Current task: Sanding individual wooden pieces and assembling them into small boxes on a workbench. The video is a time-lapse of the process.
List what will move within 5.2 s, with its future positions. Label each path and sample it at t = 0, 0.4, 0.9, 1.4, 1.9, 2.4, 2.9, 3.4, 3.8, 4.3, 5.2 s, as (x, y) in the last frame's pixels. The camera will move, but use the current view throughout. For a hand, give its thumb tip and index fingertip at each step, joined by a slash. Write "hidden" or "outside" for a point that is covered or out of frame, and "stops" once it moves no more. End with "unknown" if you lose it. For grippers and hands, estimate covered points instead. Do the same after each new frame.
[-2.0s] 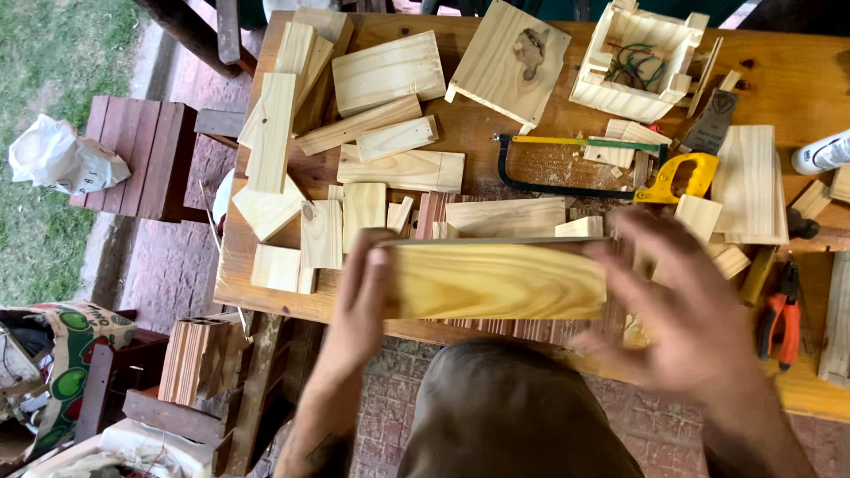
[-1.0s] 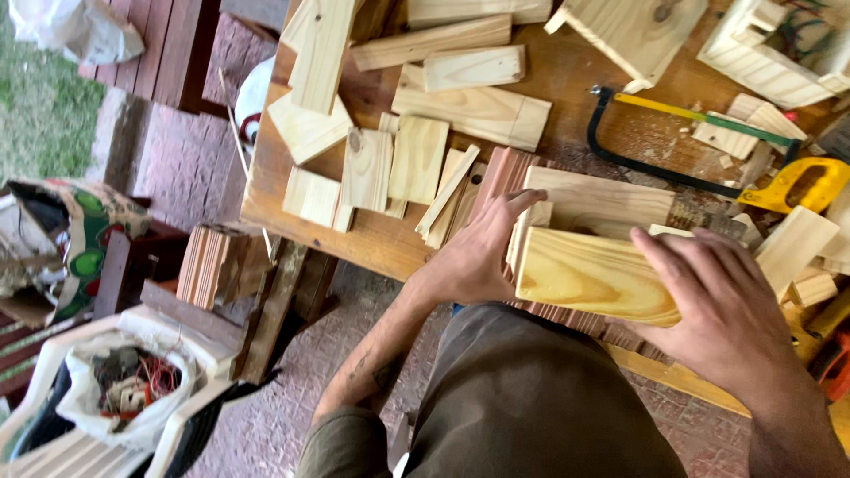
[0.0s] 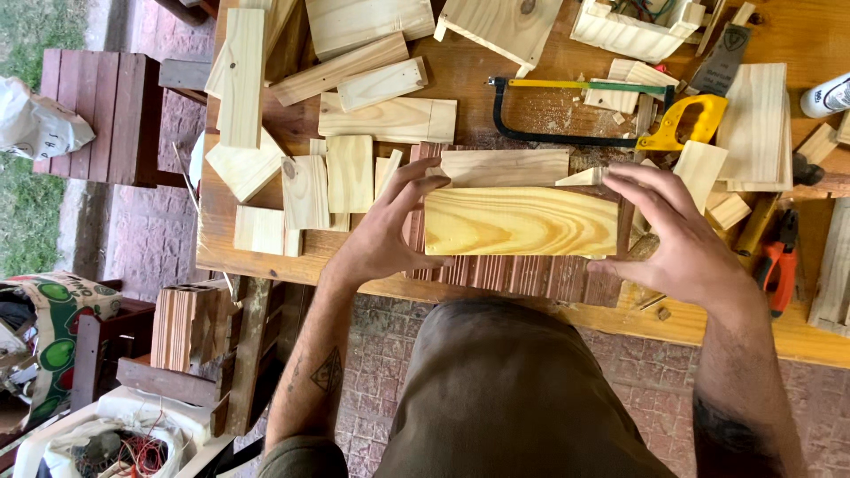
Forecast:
small pale rectangular board: (436, 174) (436, 174) (438, 178) (436, 175) (436, 174) (435, 177) (435, 174) (436, 174) (442, 180) (439, 204) (438, 226)
small pale rectangular board: (582, 178) (582, 178) (585, 178) (585, 177) (584, 177) (587, 178) (587, 187) (586, 186) (591, 195) (586, 222) (584, 241)
left hand: (455, 264)/(449, 181) (454, 264)/(450, 184) (459, 264)/(418, 155) (452, 254)/(439, 187) (445, 239)/(451, 219) (444, 244)/(453, 215) (454, 240)/(443, 208) (451, 240)/(456, 211) (443, 243)/(458, 221) (445, 256)/(459, 211) (435, 258)/(442, 194)
right hand: (595, 274)/(605, 175) (594, 276)/(604, 188) (577, 269)/(601, 164) (561, 251)/(552, 206) (562, 253)/(557, 201) (568, 256)/(562, 204) (568, 256)/(561, 219) (575, 277)/(577, 226) (576, 290)/(585, 229) (572, 281)/(592, 216) (574, 266)/(590, 213)

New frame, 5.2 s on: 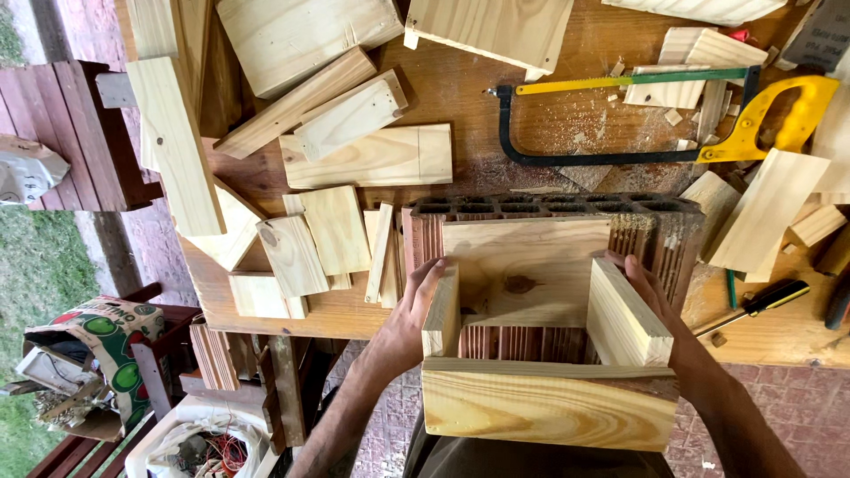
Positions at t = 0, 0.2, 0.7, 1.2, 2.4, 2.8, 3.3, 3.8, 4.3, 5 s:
small pale rectangular board: (442, 311) (441, 311) (440, 311) (441, 310) (441, 290) (434, 345) stops
small pale rectangular board: (626, 315) (627, 316) (625, 315) (634, 314) (625, 311) (632, 343) stops
left hand: (445, 332)/(442, 262) (446, 333)/(445, 262) (457, 344)/(444, 264) (458, 338)/(442, 260) (420, 328)/(429, 267) (437, 412)/(406, 339) (429, 408)/(427, 362) (427, 405)/(428, 361) (427, 405)/(427, 365) (434, 405)/(411, 338)
right hand: (611, 321)/(631, 255) (613, 325)/(632, 255) (643, 260)/(608, 253) (608, 310)/(636, 250) (607, 338)/(643, 245) (685, 362)/(715, 293) (649, 429)/(654, 358) (647, 429)/(648, 369) (646, 428)/(644, 376) (650, 439)/(660, 371)

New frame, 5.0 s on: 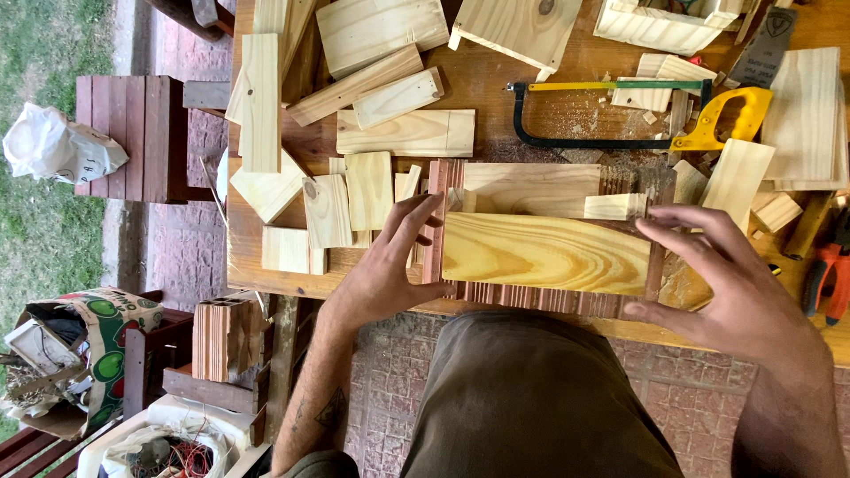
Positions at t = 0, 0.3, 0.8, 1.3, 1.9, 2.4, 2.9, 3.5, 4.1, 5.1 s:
small pale rectangular board: (460, 200) (460, 200) (463, 203) (463, 222) (464, 217) (461, 229) (461, 226) (459, 203) stops
small pale rectangular board: (616, 207) (616, 207) (615, 223) (615, 214) (620, 239) (620, 245) (618, 230) (613, 217) stops
left hand: (449, 286)/(442, 197) (445, 278)/(437, 194) (434, 268)/(458, 201) (453, 283)/(455, 212) (457, 275)/(460, 211) (445, 284)/(459, 214) (447, 277)/(459, 211) (434, 251)/(441, 213) (471, 253)/(473, 211) (435, 231)/(433, 194)
right hand: (637, 309)/(639, 222) (676, 238)/(661, 200) (615, 298)/(616, 223) (621, 272)/(622, 215) (634, 240)/(612, 248) (631, 252)/(614, 249) (622, 255)/(618, 234) (649, 289)/(650, 229) (631, 265)/(618, 232) (682, 240)/(678, 179)

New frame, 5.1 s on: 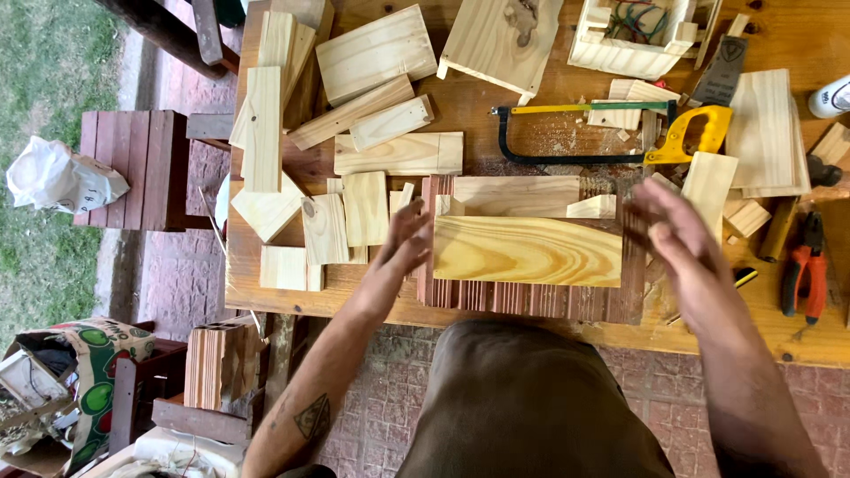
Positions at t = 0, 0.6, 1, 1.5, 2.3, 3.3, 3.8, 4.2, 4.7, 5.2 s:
long yellow-grained plank: (527, 251) (527, 251) (527, 251) (631, 218) (336, 277) (409, 311) (425, 331) (456, 354) (389, 324) (321, 270)
small pale rectangular board: (448, 206) (448, 206) (448, 206) (448, 206) (454, 227) (401, 242) (414, 261) (425, 310) (344, 229) (294, 179)
small pale rectangular board: (592, 207) (592, 207) (592, 207) (592, 207) (592, 207) (592, 207) (596, 225) (453, 280) (401, 266) (346, 224)
wide board with a dark knot: (515, 197) (515, 197) (515, 197) (515, 197) (515, 197) (515, 197) (515, 197) (515, 197) (519, 221) (528, 203)
left hand: (427, 236)/(425, 206) (379, 218)/(406, 228) (400, 228)/(414, 218) (405, 304)/(409, 261) (318, 281)/(356, 224) (389, 246)/(406, 225) (394, 255)/(408, 244) (399, 270)/(415, 252) (365, 262)/(364, 242) (308, 211)/(312, 194)
right hand: (649, 236)/(644, 185) (690, 195)/(662, 226) (523, 308)/(523, 217) (622, 313)/(617, 234) (444, 286)/(472, 183) (574, 239)/(636, 180) (634, 243)/(648, 203) (486, 331)/(467, 326) (523, 266)/(521, 167) (524, 190)/(535, 174)

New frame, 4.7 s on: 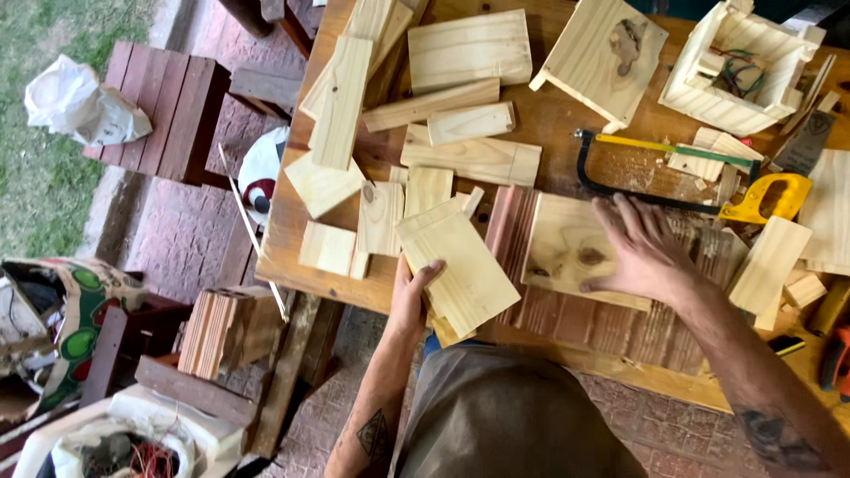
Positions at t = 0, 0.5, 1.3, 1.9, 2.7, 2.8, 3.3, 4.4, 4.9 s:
long yellow-grained plank: (448, 332) (386, 264) (416, 252) (436, 244) (466, 146) (470, 134) stops
small pale rectangular board: (422, 226) (377, 163) (380, 168) (470, 190) (497, 77) stops
small pale rectangular board: (465, 274) (411, 217) (412, 234) (630, 285) (590, 288) (590, 288) (597, 283) (610, 261) (609, 262)
wide board with a dark knot: (588, 251) (606, 232) (488, 101) stops
orange-handled pliers: (838, 358) (838, 358) (838, 358) (838, 358) (838, 358) (838, 358) (838, 358) (838, 358) (846, 330)
left hand: (438, 265)/(430, 242) (386, 200)/(384, 182) (365, 182)/(380, 185) (466, 168)/(456, 168) (496, 108)/(490, 89) (539, 177)/(540, 154) (575, 325)/(589, 250) (609, 304)/(611, 252) (608, 302)/(609, 252)
right hand: (585, 297)/(604, 198) (614, 223)/(625, 210) (465, 176)/(483, 155) (650, 294)/(704, 273) (707, 344)/(715, 331) (736, 355)/(745, 345) (725, 311)/(727, 303) (742, 333)/(745, 330) (802, 340)/(834, 337)

